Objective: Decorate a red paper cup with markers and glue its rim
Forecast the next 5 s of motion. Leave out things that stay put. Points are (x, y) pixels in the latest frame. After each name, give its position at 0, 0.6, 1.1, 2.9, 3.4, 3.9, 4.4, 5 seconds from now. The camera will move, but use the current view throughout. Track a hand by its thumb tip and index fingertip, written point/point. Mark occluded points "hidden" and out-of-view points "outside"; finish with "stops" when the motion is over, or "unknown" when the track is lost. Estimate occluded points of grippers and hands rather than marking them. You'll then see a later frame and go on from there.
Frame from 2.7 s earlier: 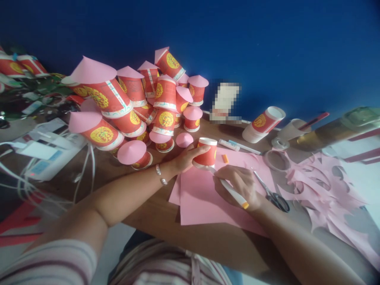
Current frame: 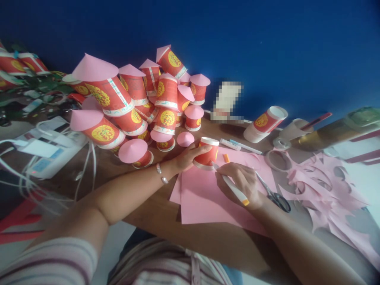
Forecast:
white marker with orange end: (233, 187) (233, 185) (234, 186) (232, 116) (238, 123) (237, 192) (236, 190) (234, 187)
right hand: (219, 170)/(219, 176) (220, 169)/(219, 173) (220, 170)/(218, 174) (232, 124)/(227, 118) (233, 131)/(226, 125) (223, 176)/(220, 174) (220, 175)/(219, 176) (219, 174)/(216, 174)

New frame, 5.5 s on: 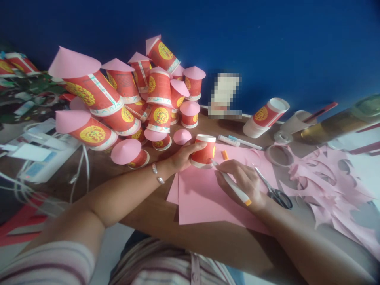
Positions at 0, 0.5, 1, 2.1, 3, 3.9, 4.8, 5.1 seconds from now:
right hand: (219, 170)/(216, 171) (216, 175)/(214, 178) (216, 173)/(215, 175) (221, 170)/(218, 173) (220, 171)/(218, 175) (217, 175)/(213, 179) stops

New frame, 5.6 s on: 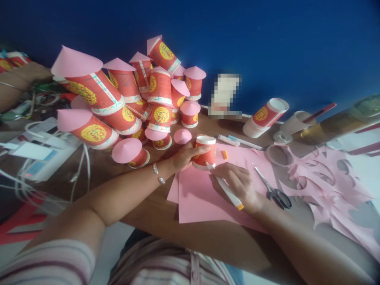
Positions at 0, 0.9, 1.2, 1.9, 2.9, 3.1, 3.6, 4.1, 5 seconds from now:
left hand: (212, 147)/(209, 146) (209, 145)/(208, 146) (210, 144)/(208, 146) (210, 145)/(208, 146) (210, 146)/(210, 147) (211, 146)/(210, 146) (206, 141)/(211, 145) stops

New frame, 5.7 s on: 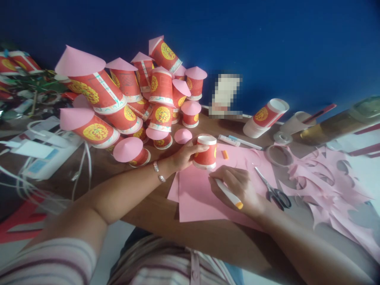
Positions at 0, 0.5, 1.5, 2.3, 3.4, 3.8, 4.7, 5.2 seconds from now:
right hand: (214, 175)/(213, 182) (216, 175)/(213, 176) (208, 179)/(206, 177) (206, 180)/(203, 178) (209, 178)/(207, 177) (215, 176)/(212, 175) stops

